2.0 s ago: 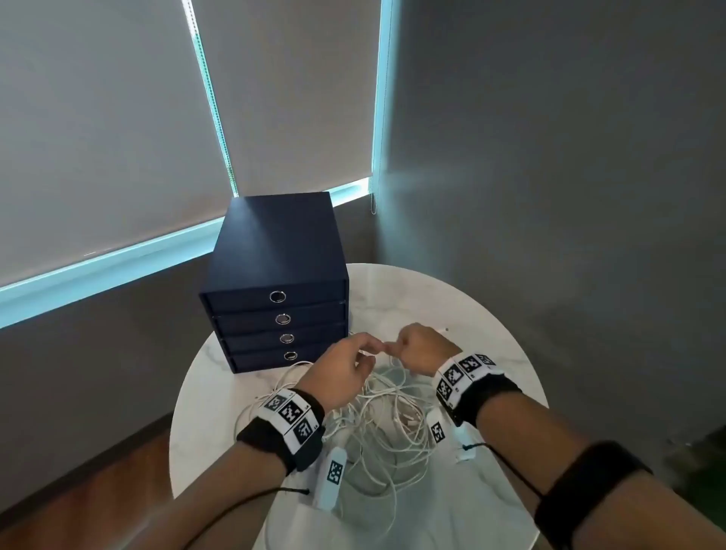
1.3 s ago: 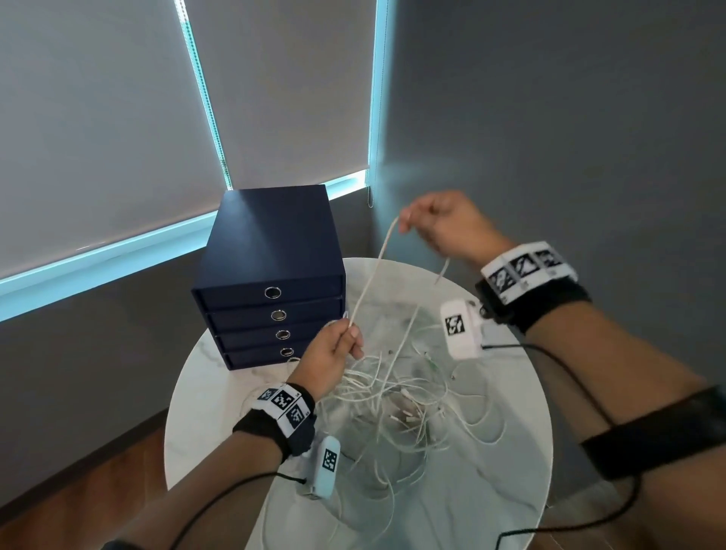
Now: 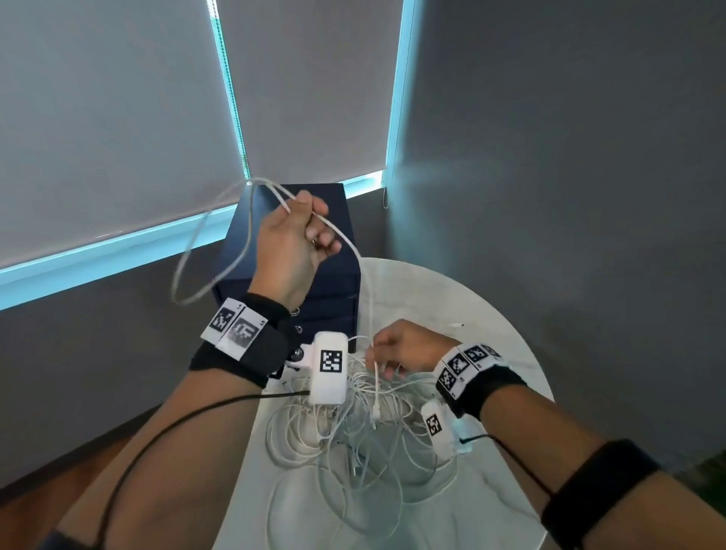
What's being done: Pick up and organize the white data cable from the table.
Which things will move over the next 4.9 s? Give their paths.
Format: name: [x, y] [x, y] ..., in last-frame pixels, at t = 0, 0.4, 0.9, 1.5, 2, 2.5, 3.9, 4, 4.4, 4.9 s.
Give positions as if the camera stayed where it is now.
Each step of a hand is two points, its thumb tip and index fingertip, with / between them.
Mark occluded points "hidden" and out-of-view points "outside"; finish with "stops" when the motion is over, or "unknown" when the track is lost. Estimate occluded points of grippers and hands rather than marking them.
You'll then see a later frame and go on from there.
bunch of white data cables: [346, 244] [388, 271] [410, 373] [352, 375] [371, 360] [430, 359] [356, 404] [362, 401] [371, 382] [362, 373]
left hand: [305, 196]/[324, 212] [315, 327]/[333, 349] [320, 372]/[329, 374] [345, 347]/[342, 350] [310, 310]/[324, 318] [278, 308]/[293, 319] [329, 345]/[342, 357] [333, 340]/[345, 350] [331, 313]/[345, 317] [345, 313]/[359, 321]
right hand: [366, 354]/[371, 370] [475, 263]/[472, 265] [553, 312]/[564, 303] [359, 323]/[357, 332] [393, 370]/[391, 382] [594, 369]/[589, 373] [383, 331]/[384, 333] [390, 279]/[389, 283] [376, 253]/[377, 240] [344, 301]/[347, 304]

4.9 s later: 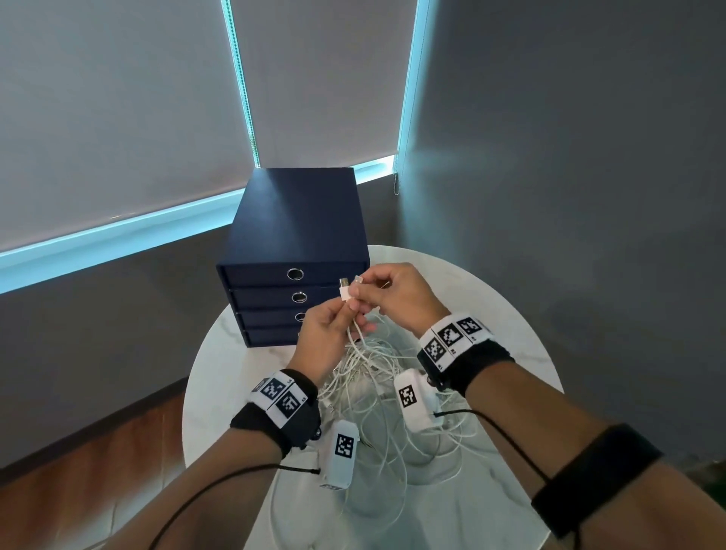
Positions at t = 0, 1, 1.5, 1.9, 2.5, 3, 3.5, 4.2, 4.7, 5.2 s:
bunch of white data cables: [369, 363] [369, 356] [367, 366] [370, 355] [376, 356] [378, 371] [381, 346] [399, 369] [375, 349] [418, 385]
left hand: [353, 301]/[367, 310] [347, 280]/[364, 291] [363, 306]/[374, 315] [341, 299]/[350, 317] [344, 309]/[355, 323] [354, 319]/[365, 331] [331, 301]/[346, 307] [356, 284]/[371, 289] [302, 287]/[320, 286] [331, 320]/[344, 329]
right hand: [353, 289]/[355, 292] [371, 256]/[366, 267] [375, 240]/[369, 254] [376, 259]/[398, 289] [418, 270]/[421, 267] [422, 234]/[414, 249] [520, 207]/[507, 212] [461, 314]/[475, 311] [418, 366]/[436, 386] [551, 390]/[562, 413]

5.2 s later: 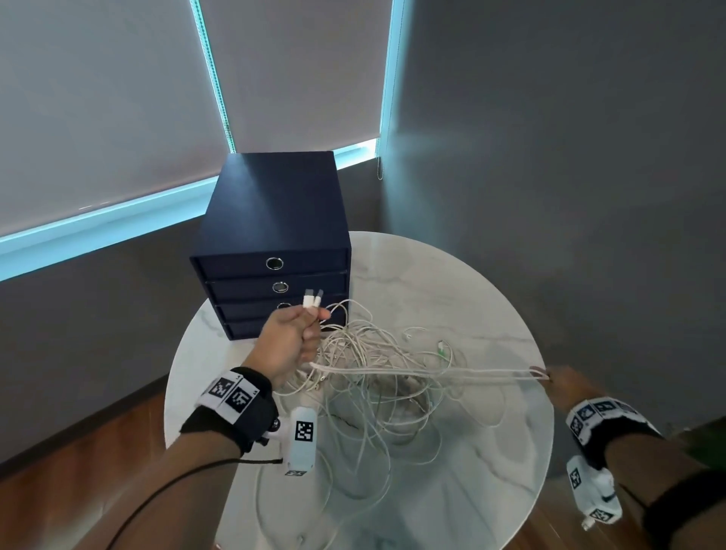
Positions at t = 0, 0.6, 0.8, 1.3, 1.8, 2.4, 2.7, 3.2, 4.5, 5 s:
bunch of white data cables: [403, 371] [364, 389] [347, 390] [346, 388] [374, 380] [351, 363] [355, 377] [358, 350] [371, 366] [371, 366]
left hand: [312, 310]/[325, 318] [318, 318]/[329, 328] [309, 319]/[321, 327] [306, 318]/[317, 329] [327, 299]/[337, 309] [321, 306]/[342, 312] [323, 310]/[338, 310] [281, 288]/[298, 284] [346, 284]/[351, 305] [294, 284]/[307, 297]
right hand: [534, 370]/[545, 391] [419, 364]/[415, 372] [395, 367]/[379, 361] [390, 359]/[393, 356] [397, 226]/[384, 215] [345, 320]/[334, 317] [344, 345]/[346, 347] [432, 340]/[434, 349] [364, 296]/[367, 304] [514, 284]/[513, 292]

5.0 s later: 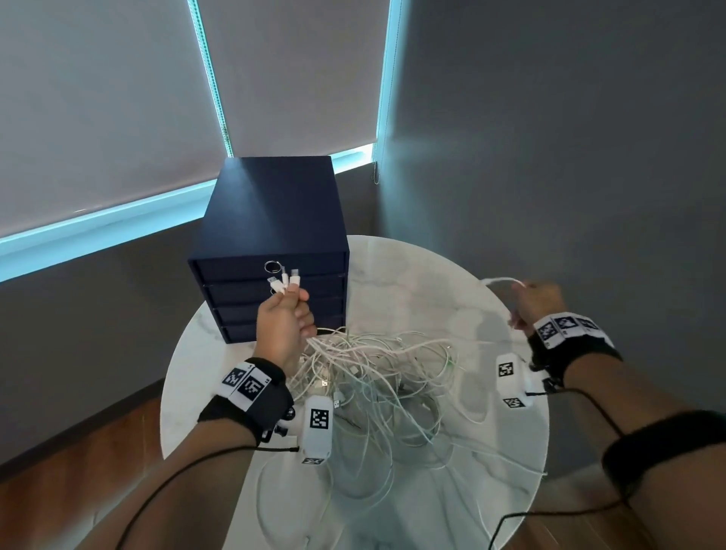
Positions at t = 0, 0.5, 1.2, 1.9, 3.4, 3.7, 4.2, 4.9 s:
bunch of white data cables: [369, 369] [382, 338] [393, 348] [403, 407] [351, 400] [362, 373] [376, 381] [383, 394]
left hand: [293, 287]/[306, 300] [361, 274]/[369, 280] [284, 305]/[290, 310] [336, 325]/[342, 337] [311, 322]/[320, 335] [326, 292]/[340, 292] [340, 300]/[355, 303] [349, 320]/[366, 329]
right hand: [509, 287]/[508, 295] [358, 345]/[371, 359] [505, 332]/[509, 344] [501, 420]/[504, 412] [345, 353]/[347, 364] [349, 267]/[349, 281] [433, 93]/[421, 102] [458, 138]/[461, 114]

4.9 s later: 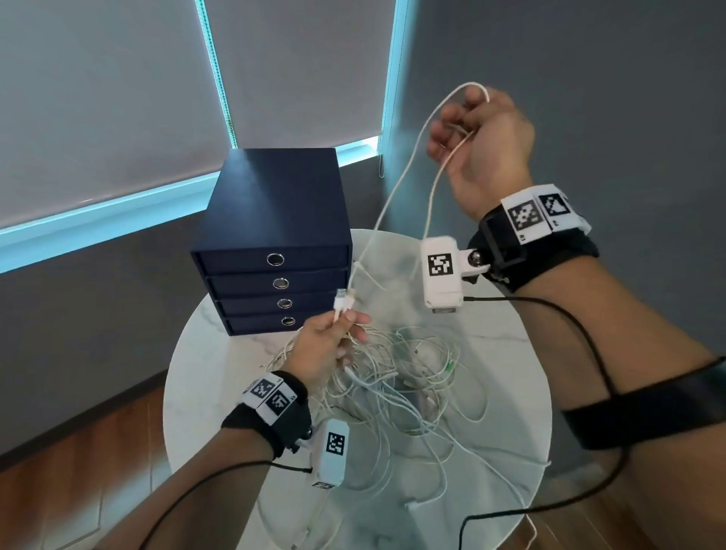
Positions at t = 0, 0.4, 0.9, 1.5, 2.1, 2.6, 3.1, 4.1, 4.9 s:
bunch of white data cables: [383, 388] [380, 382] [381, 387] [385, 400] [372, 391] [359, 372] [381, 351] [371, 331] [453, 365]
left hand: [351, 314]/[368, 323] [328, 294]/[346, 301] [344, 299]/[360, 309] [353, 318]/[364, 329] [326, 312]/[337, 327] [317, 303]/[331, 314] [246, 282]/[258, 290] [274, 259]/[280, 267] [315, 301]/[322, 313]
right hand: [465, 128]/[468, 103] [448, 235]/[441, 230] [386, 237]/[402, 242] [428, 284]/[412, 272] [359, 291]/[369, 326] [339, 340]/[363, 364] [539, 352]/[543, 360] [395, 359]/[419, 380] [653, 328]/[676, 364]

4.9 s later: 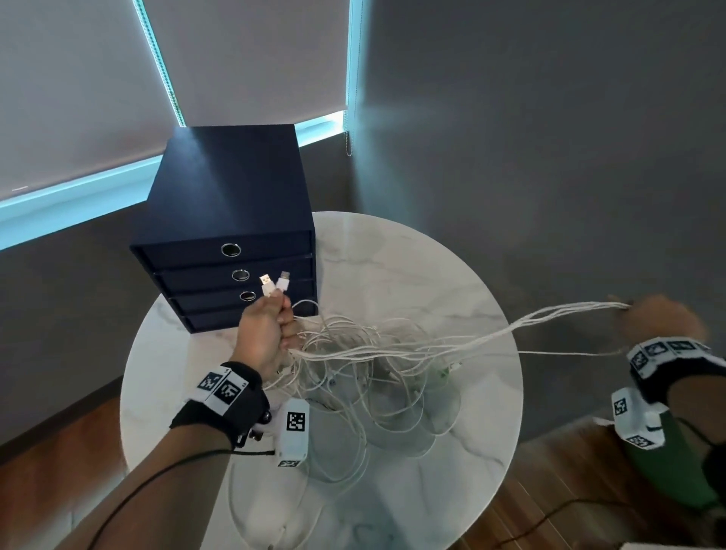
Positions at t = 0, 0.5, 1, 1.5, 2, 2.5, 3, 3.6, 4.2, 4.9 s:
bunch of white data cables: [425, 349] [425, 356] [362, 355] [329, 367] [320, 357] [326, 338] [373, 380] [346, 398] [354, 405] [360, 375]
left hand: [277, 293]/[285, 306] [274, 293]/[282, 305] [316, 288]/[325, 304] [309, 302]/[303, 296] [296, 281]/[295, 311] [313, 303]/[325, 312] [270, 317]/[270, 322] [300, 322]/[303, 334] [282, 329]/[285, 342] [307, 293]/[322, 301]
right hand: [617, 300]/[637, 333] [613, 347]/[618, 351] [350, 354]/[354, 328] [319, 373]/[347, 392] [305, 367]/[320, 378] [321, 340]/[323, 351] [465, 381]/[466, 387] [332, 373]/[362, 387] [402, 242]/[398, 242] [338, 294]/[342, 308]

